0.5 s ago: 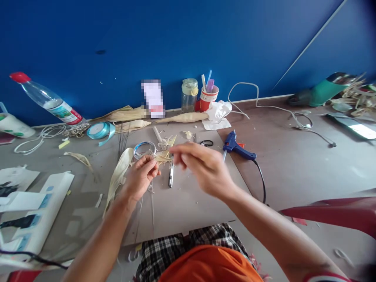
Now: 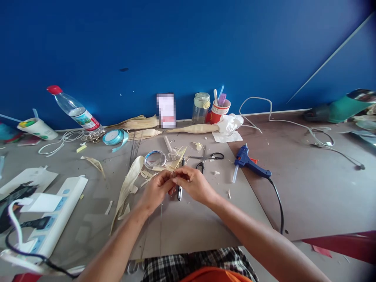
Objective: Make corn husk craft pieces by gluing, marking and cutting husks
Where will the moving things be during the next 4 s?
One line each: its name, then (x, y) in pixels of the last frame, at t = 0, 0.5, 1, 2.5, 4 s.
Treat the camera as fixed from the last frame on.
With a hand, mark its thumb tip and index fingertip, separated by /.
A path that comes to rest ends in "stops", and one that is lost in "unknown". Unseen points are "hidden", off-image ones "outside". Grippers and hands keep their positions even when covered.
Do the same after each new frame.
flat corn husk piece: (172, 167) (172, 167) (172, 167) (177, 176) (186, 156)
left hand: (177, 178)/(175, 184) (178, 180)/(176, 184) (172, 177)/(174, 180) (172, 176)/(171, 179) (159, 171)/(158, 169)
right hand: (174, 180)/(173, 180) (178, 173)/(181, 176) (192, 163)/(195, 170) (185, 180)/(185, 182) (200, 160)/(203, 166)

